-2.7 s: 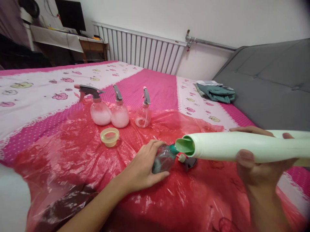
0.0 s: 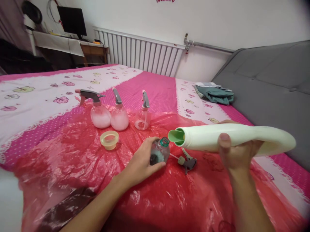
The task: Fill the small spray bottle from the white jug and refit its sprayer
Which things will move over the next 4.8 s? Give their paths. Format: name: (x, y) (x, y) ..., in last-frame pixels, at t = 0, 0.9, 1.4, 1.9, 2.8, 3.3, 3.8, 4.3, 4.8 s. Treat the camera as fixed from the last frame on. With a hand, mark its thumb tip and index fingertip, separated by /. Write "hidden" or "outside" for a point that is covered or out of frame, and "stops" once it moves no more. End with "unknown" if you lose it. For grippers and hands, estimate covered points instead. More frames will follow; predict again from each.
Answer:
right hand: (219, 134)/(217, 131) (216, 136)/(219, 125) stops

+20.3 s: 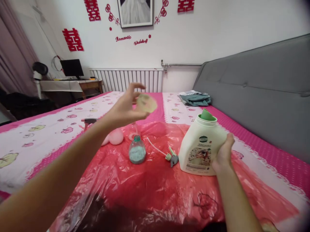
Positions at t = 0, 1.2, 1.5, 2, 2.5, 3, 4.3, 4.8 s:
white detergent jug: hidden (205, 147) (203, 146) (200, 146) (198, 146) (196, 145) hidden (173, 127)
translucent yellow-green jug cap: (146, 104) (203, 116) (210, 112) (201, 113) (200, 113) (194, 112) hidden (176, 103)
left hand: (147, 116)/(144, 93) (211, 110)/(197, 108) (203, 117)/(209, 114) (209, 114)/(199, 114) (211, 117)/(204, 112) (215, 119)/(206, 111) unknown

